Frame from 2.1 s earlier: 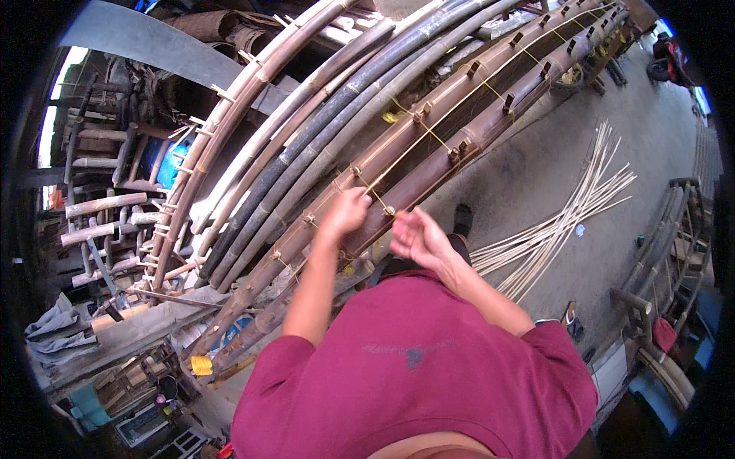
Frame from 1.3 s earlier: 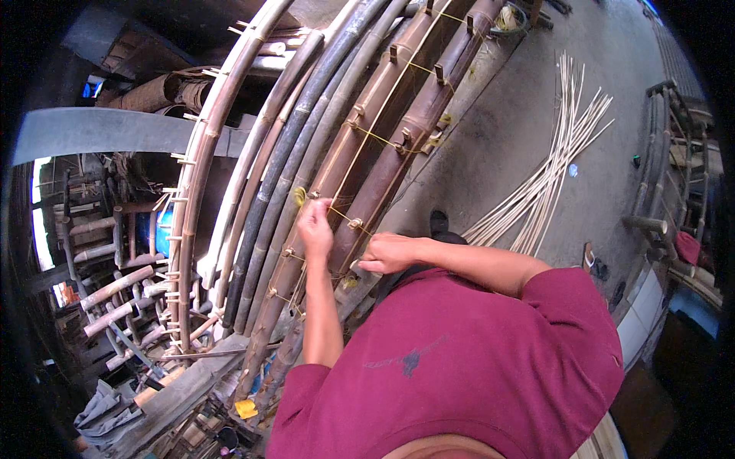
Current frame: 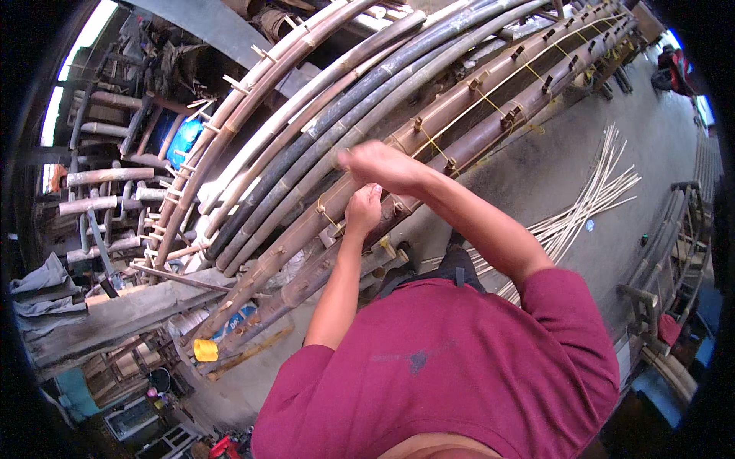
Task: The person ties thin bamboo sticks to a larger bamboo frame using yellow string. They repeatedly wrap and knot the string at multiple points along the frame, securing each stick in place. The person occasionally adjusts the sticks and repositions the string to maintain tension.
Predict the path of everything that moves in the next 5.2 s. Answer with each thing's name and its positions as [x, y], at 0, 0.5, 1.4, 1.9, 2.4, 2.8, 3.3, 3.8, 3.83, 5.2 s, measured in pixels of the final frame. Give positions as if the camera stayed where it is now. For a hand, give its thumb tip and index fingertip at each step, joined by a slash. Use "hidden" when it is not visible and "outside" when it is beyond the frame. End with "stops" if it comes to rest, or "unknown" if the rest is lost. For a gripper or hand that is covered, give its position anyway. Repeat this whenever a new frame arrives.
long thin bamboo strip: hidden hidden hidden hidden hidden hidden hidden [614, 196] [622, 192] [553, 29]
yellow string bundle: hidden [316, 170] [269, 232] [347, 268] hidden hidden hidden hidden hidden hidden
left hand: [380, 184]/[380, 185] [347, 130]/[348, 131] [341, 223]/[345, 223] [313, 191]/[324, 193] [409, 114]/[401, 103] [559, 235]/[556, 227] [558, 246]/[556, 241] [567, 223]/[561, 222] [569, 217]/[563, 216] [591, 26]/[584, 21]
right hand: [353, 168]/[362, 185] [482, 211]/[484, 230] [297, 197]/[315, 190] [356, 287]/[372, 286] [476, 232]/[474, 226] [551, 229]/[547, 230] [552, 245]/[554, 248] [617, 212]/[616, 212] [623, 206]/[621, 206] [635, 107]/[631, 108]

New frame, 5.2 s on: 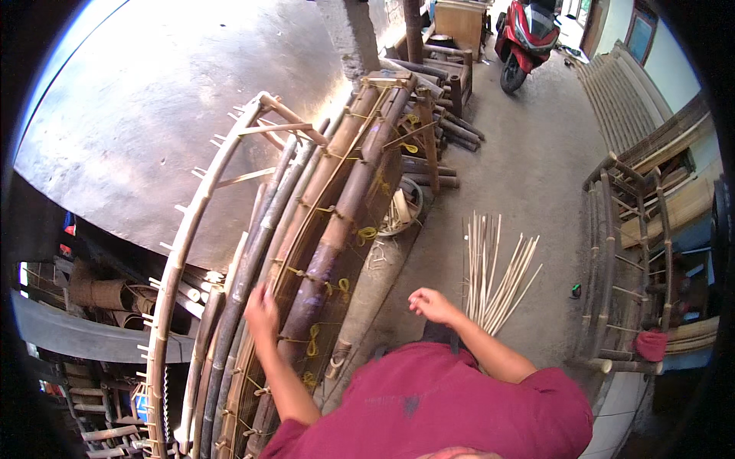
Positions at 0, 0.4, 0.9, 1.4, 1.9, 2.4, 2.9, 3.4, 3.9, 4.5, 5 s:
long thin bamboo strip: [287, 262] [317, 210] [331, 194] [331, 182] [287, 332] stops
yellow string bundle: hidden hidden hidden [322, 159] [410, 160] [425, 127] stops
yellow string bundle: hidden hidden hidden hidden hidden hidden [365, 122] [418, 110] hidden hidden hidden
yellow string bundle: hidden hidden hidden hidden hidden hidden hidden hidden hidden [316, 196] [309, 144]
left hand: [269, 290]/[265, 284] [355, 142]/[351, 141] [366, 135]/[365, 140] [371, 132]/[367, 138] [361, 119]/[365, 125] [369, 105]/[366, 112] [387, 100]/[387, 106] [343, 85]/[347, 89] [289, 143]/[291, 152] [347, 171]/[346, 174] [312, 146]/[316, 150]
right hand: [414, 299]/[411, 301] [460, 211]/[457, 214] [414, 153]/[413, 159] [338, 124]/[343, 128] [403, 148]/[412, 154] [423, 103]/[418, 106] [356, 85]/[363, 91] [420, 103]/[423, 109] [433, 161]/[426, 172] [308, 156]/[315, 160] [381, 197]/[392, 200]

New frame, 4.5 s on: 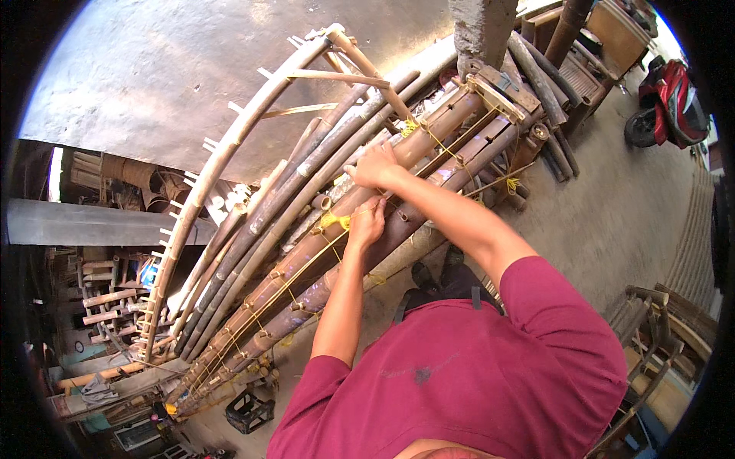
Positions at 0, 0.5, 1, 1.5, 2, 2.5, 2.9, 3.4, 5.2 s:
yellow string bundle: hidden hidden hidden hidden hidden hidden [245, 313] [308, 339] [259, 296]
yellow string bundle: [334, 221] [346, 152] hidden hidden hidden hidden hidden hidden hidden
yellow string bundle: hidden hidden hidden [236, 208] [310, 194] [315, 227] stops
left hand: [381, 202]/[381, 199] [347, 159]/[354, 160] [317, 234]/[316, 231] [328, 244]/[330, 238] [301, 198]/[301, 199] [294, 286]/[292, 280] [293, 282]/[295, 277] [266, 273]/[274, 272] [278, 298]/[286, 294]
right hand: [336, 177]/[346, 177] [399, 264]/[412, 267] [370, 265]/[360, 269] [286, 246]/[302, 259] [351, 306]/[360, 303] [303, 297]/[299, 300] [258, 271]/[273, 267] [304, 327]/[314, 335] [283, 317]/[276, 314]

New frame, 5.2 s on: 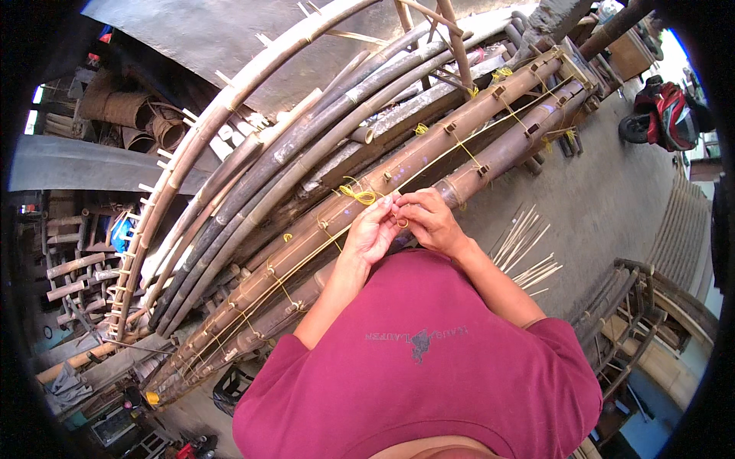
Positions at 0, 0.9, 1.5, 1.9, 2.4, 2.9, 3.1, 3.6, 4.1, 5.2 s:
yellow string bundle: [362, 195] [381, 181] [380, 180] [378, 179] [376, 181] [367, 189] [370, 187] [370, 187] [370, 186] [372, 206]
left hand: [388, 199]/[397, 195] [392, 199]/[388, 195] [390, 193]/[392, 186] [392, 199]/[392, 193] [383, 206]/[384, 208] [379, 209]/[377, 209] [377, 212]/[379, 211] [372, 205]/[372, 205] [376, 220]/[387, 216] [385, 219]/[393, 216]
right hand: [407, 220]/[402, 213] [396, 191]/[396, 192] [403, 193]/[397, 193] [399, 195]/[396, 197] [392, 197]/[384, 195] [378, 202]/[376, 207] [382, 206]/[382, 210] [385, 209]/[385, 204] [389, 198]/[384, 199] [388, 210]/[390, 225]

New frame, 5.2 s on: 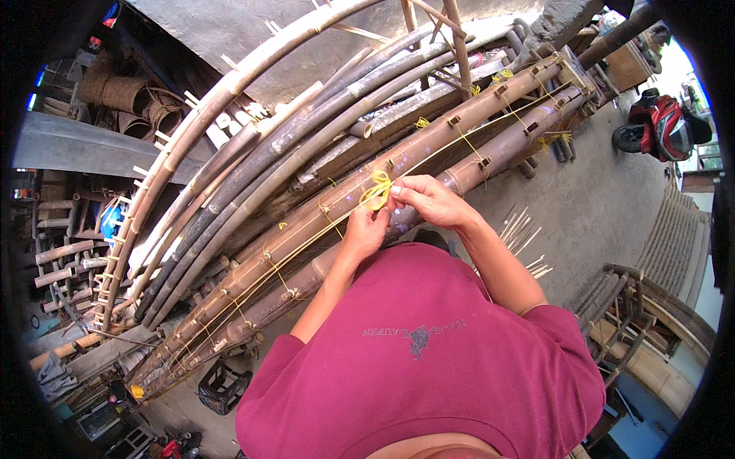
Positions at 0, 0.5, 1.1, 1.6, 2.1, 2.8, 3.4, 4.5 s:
yellow string bundle: [377, 190] [397, 235] [455, 188] [469, 197] [467, 205] [384, 81] hidden hidden
left hand: [388, 205]/[396, 203] [392, 211]/[399, 209] [427, 174]/[414, 188] [421, 175]/[410, 188] [420, 173]/[408, 186] [378, 119]/[381, 137] [365, 130]/[358, 136] [278, 378]/[275, 370]
right hand: [395, 193]/[395, 209] [413, 251]/[414, 249] [463, 203]/[463, 221] [473, 212]/[476, 231] [473, 218]/[474, 240] [392, 102]/[384, 104] [497, 222]/[490, 220] [362, 301]/[366, 295]

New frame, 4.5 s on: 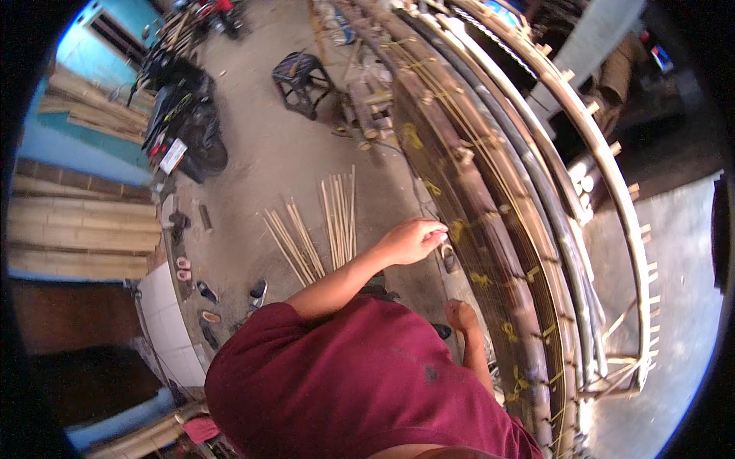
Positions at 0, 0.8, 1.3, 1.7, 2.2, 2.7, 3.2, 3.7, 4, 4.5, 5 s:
large knife with wooden handle: [297, 65] [297, 65] [297, 65] [302, 60] [322, 110] [361, 211] [422, 295] [520, 378] [562, 374] [575, 364] [585, 354]
left hand: [444, 238]/[445, 231] [285, 211]/[291, 217] [269, 173]/[274, 176] [217, 123]/[220, 128] [282, 74]/[283, 77] [394, 116]/[399, 121] [507, 224]/[514, 231] [584, 336]/[585, 330] [566, 337]/[564, 334] stops
right hand: [448, 308]/[450, 310] [354, 128]/[359, 131] [293, 74]/[295, 72] [294, 72]/[300, 74] [325, 118]/[342, 118] [350, 208]/[348, 217] [406, 277]/[405, 286] [491, 357]/[490, 363] [529, 373]/[530, 376] [547, 374]/[553, 374] [557, 367]/[562, 368]

